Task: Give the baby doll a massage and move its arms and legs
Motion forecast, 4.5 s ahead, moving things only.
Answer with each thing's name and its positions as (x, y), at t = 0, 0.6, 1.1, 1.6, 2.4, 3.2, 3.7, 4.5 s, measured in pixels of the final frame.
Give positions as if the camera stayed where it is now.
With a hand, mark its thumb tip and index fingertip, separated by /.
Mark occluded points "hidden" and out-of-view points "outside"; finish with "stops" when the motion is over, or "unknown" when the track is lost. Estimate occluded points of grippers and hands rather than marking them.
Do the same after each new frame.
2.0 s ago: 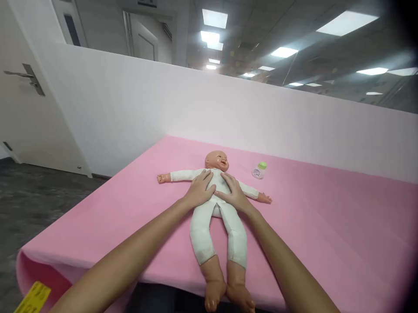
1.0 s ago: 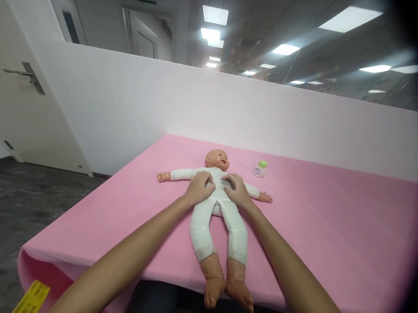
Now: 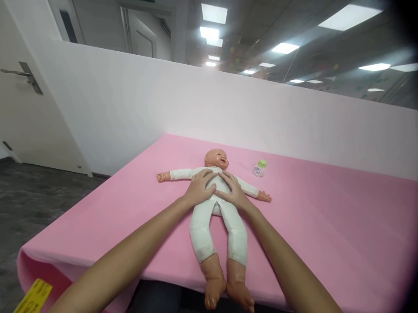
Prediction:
left hand: (215, 184)/(219, 175) (213, 183)/(212, 184) (211, 181)/(212, 177) (198, 175)/(193, 171) unknown
right hand: (215, 191)/(217, 173) (221, 185)/(220, 182) (216, 189)/(219, 175) (237, 181)/(238, 185) (243, 175)/(248, 173) (245, 173)/(247, 168) (230, 184)/(227, 176) (225, 181)/(227, 179)

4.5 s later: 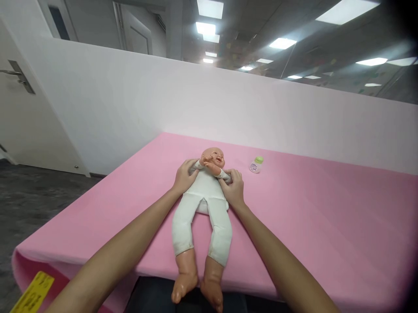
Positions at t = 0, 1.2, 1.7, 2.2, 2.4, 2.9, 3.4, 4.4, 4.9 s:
right hand: (220, 178)/(223, 176) (222, 179)/(223, 171) (224, 181)/(221, 174) (225, 181)/(222, 174) (225, 177)/(224, 172) (223, 180)/(221, 174) (223, 180)/(221, 172) (226, 175)/(228, 168) (223, 180)/(222, 171)

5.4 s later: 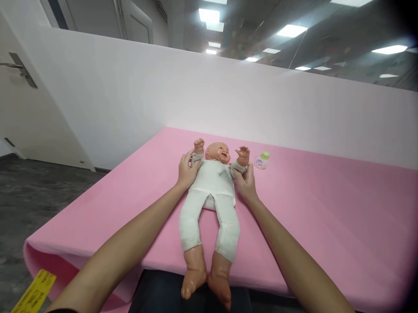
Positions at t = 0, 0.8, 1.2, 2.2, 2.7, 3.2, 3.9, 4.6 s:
left hand: (199, 161)/(197, 149) (206, 166)/(205, 155) stops
right hand: (235, 171)/(238, 162) (227, 176)/(225, 168) stops

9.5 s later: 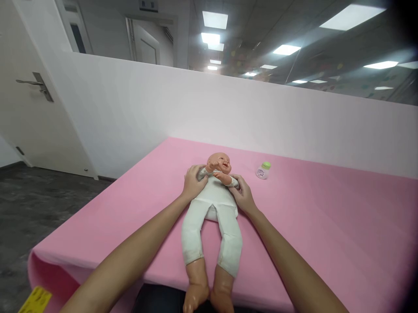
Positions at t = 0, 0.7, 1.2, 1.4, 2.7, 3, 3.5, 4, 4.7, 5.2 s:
right hand: (229, 186)/(228, 177) (233, 188)/(228, 180) (232, 190)/(231, 180) (231, 188)/(233, 181) (235, 186)/(232, 179) (230, 188)/(232, 177) (240, 180)/(245, 169) (240, 181)/(242, 171) (234, 182)/(234, 175) (233, 184)/(231, 176)

